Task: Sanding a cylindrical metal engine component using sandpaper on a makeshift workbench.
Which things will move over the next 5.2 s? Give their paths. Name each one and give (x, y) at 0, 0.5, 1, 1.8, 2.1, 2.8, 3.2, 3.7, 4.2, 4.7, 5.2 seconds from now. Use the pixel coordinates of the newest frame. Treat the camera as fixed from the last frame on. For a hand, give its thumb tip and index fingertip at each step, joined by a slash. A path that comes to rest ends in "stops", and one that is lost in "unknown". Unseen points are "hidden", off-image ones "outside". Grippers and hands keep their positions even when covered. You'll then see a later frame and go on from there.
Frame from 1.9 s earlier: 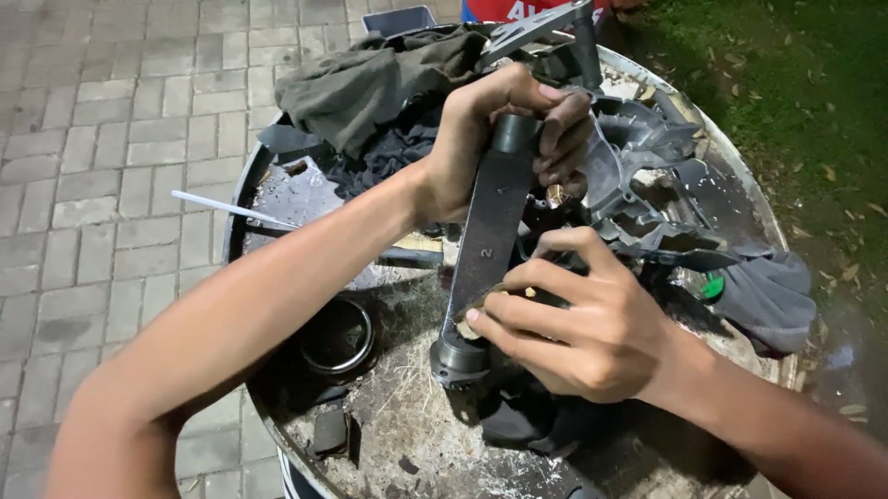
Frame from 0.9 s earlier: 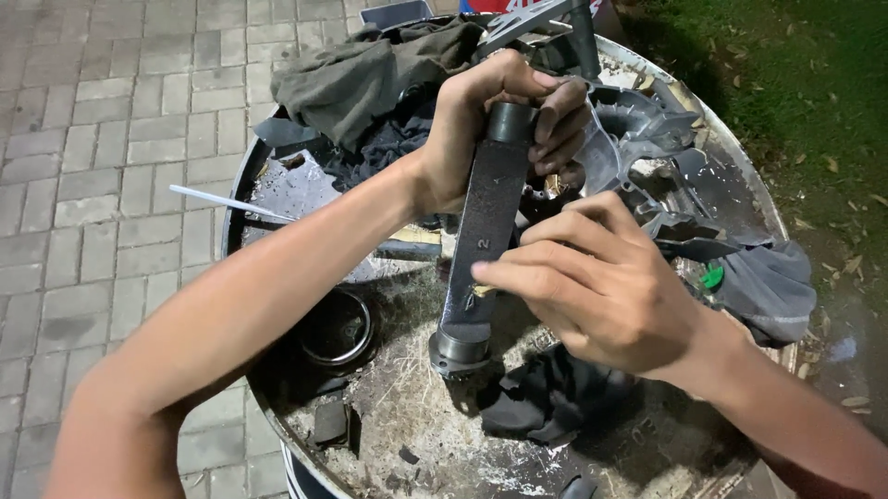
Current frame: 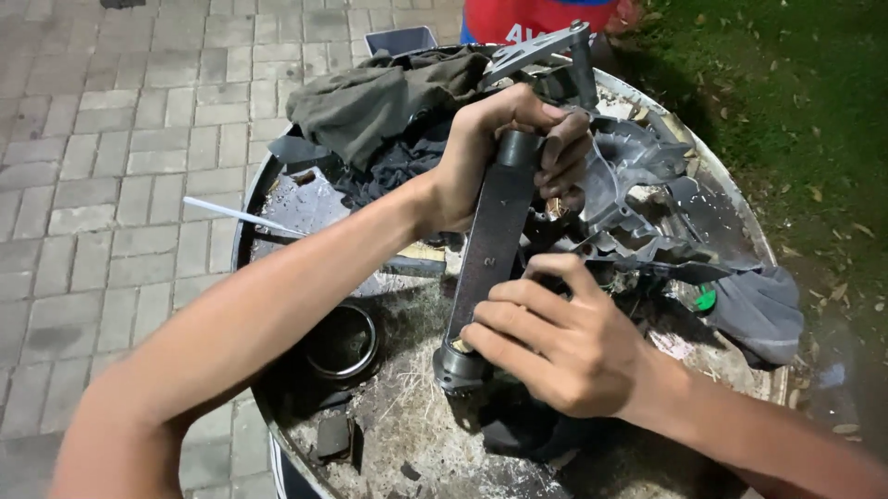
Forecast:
folded yellowish sandpaper: (465, 344) (467, 340) (500, 296) (464, 343) (464, 334) (463, 340) (467, 328) (462, 338) (463, 332) (499, 278) (476, 327)
right hand: (480, 346)/(471, 332) (486, 335)/(474, 326) (529, 288)/(506, 280) (475, 342)/(470, 330) (469, 332)/(472, 324) (476, 338)/(472, 332) (478, 324)/(473, 316) (465, 340)/(471, 330) (464, 334)/(472, 328) (509, 275)/(507, 269) (481, 324)/(482, 320)

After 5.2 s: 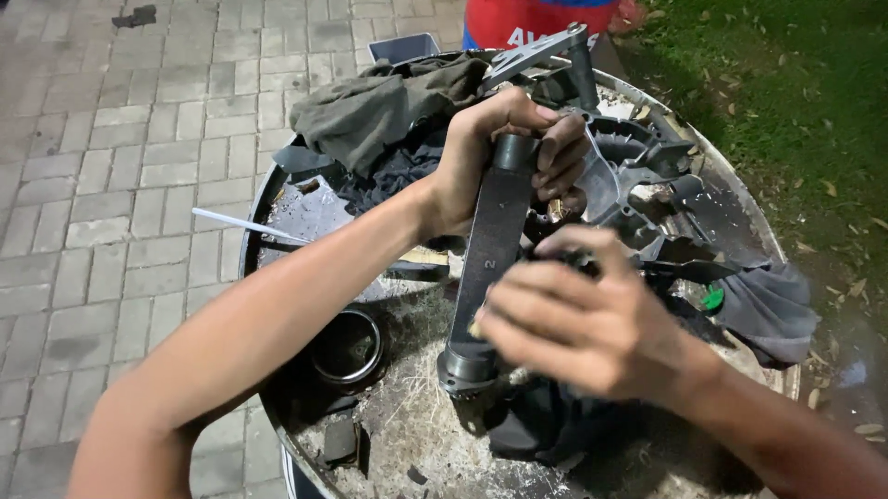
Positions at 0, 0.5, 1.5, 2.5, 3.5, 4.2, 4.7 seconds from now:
folded yellowish sandpaper: (477, 328) (479, 322) (513, 279) (559, 257) (491, 270) (493, 269) (485, 287)
left hand: (543, 118)/(541, 152) (548, 117)/(539, 157) (543, 121)/(535, 158) (548, 118)/(523, 164) stops
right hand: (482, 325)/(483, 322) (483, 319)/(481, 321) (532, 280)/(518, 282) (568, 257)/(563, 249) (476, 330)/(467, 325) (478, 333)/(472, 324) (469, 343)/(463, 342)

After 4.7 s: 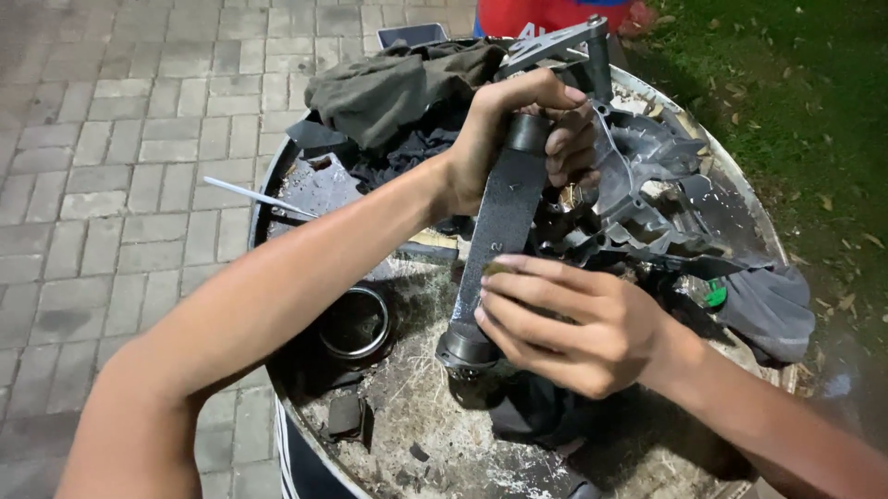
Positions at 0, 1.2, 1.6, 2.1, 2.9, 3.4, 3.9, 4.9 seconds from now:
folded yellowish sandpaper: (499, 269) (499, 260) (491, 274) (496, 267) (502, 268) (511, 255) (504, 260) (496, 273)
right hand: (481, 324)/(475, 322) (477, 323)/(474, 313) (477, 336)/(474, 329) (472, 328)/(471, 326) (472, 326)/(468, 315) (480, 316)/(480, 310) (487, 300)/(481, 308) (486, 304)/(472, 316)

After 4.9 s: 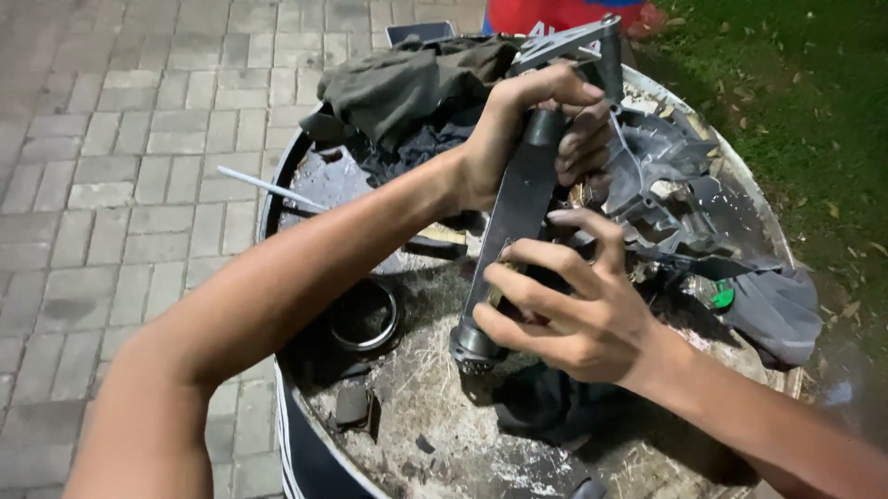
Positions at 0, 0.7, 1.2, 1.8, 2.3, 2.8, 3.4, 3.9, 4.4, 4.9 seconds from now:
folded yellowish sandpaper: (504, 269) (578, 227) (563, 234) (525, 254) (529, 244) (530, 249) (531, 247) (509, 269) (513, 267) (546, 221)
left hand: (594, 94)/(564, 142) (585, 89)/(546, 145) (587, 91)/(548, 147) (588, 96)/(558, 147) (585, 91)/(556, 142) (585, 93)/(555, 145) (585, 87)/(556, 138) stops
right hand: (493, 299)/(479, 310) (578, 237)/(550, 238) (557, 264)/(529, 254) (492, 303)/(486, 304) (497, 299)/(491, 294) (495, 286)/(491, 298) (489, 292)/(492, 301) (496, 302)/(490, 302) (504, 278)/(496, 288) (516, 265)/(509, 264)

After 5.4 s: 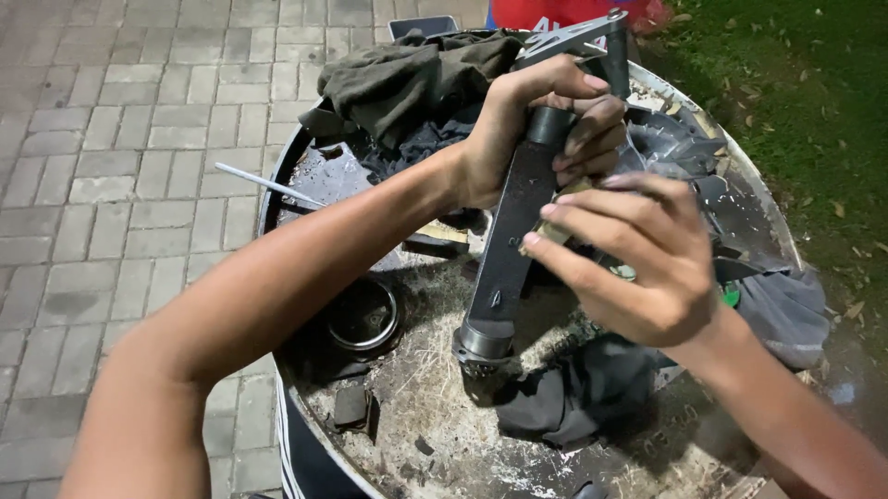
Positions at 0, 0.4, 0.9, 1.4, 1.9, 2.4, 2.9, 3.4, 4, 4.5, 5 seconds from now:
folded yellowish sandpaper: (561, 222) (527, 227) (540, 221) (562, 217) (525, 241) (567, 221) (570, 235) (558, 232) stops
right hand: (551, 242)/(533, 240) (492, 291)/(488, 286) (514, 281)/(500, 274) (567, 291)/(521, 267) (504, 310)/(492, 301) (539, 278)/(525, 263) (563, 261)/(550, 244) (528, 249)/(520, 258) (520, 249)/(512, 246) (514, 244)/(521, 261) (520, 236)/(510, 249)

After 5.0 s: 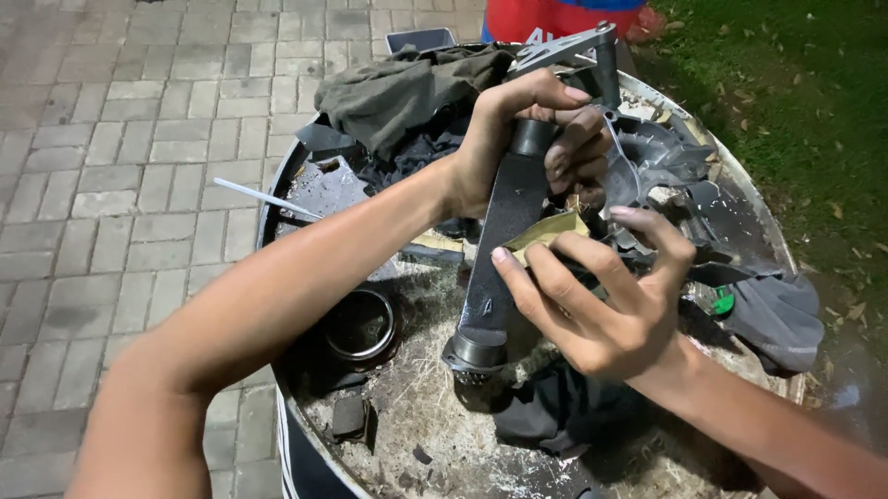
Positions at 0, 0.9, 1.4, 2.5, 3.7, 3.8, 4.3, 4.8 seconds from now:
folded yellowish sandpaper: (545, 236) (537, 216) (513, 253) (519, 248) (532, 271) (530, 270) (477, 243) hidden
right hand: (513, 243)/(503, 256) (505, 274)/(500, 257) (478, 307)/(474, 306) (503, 276)/(487, 270) (508, 304)/(496, 274) (508, 300)/(491, 275) (492, 314)/(475, 268) (537, 301)/(518, 243)

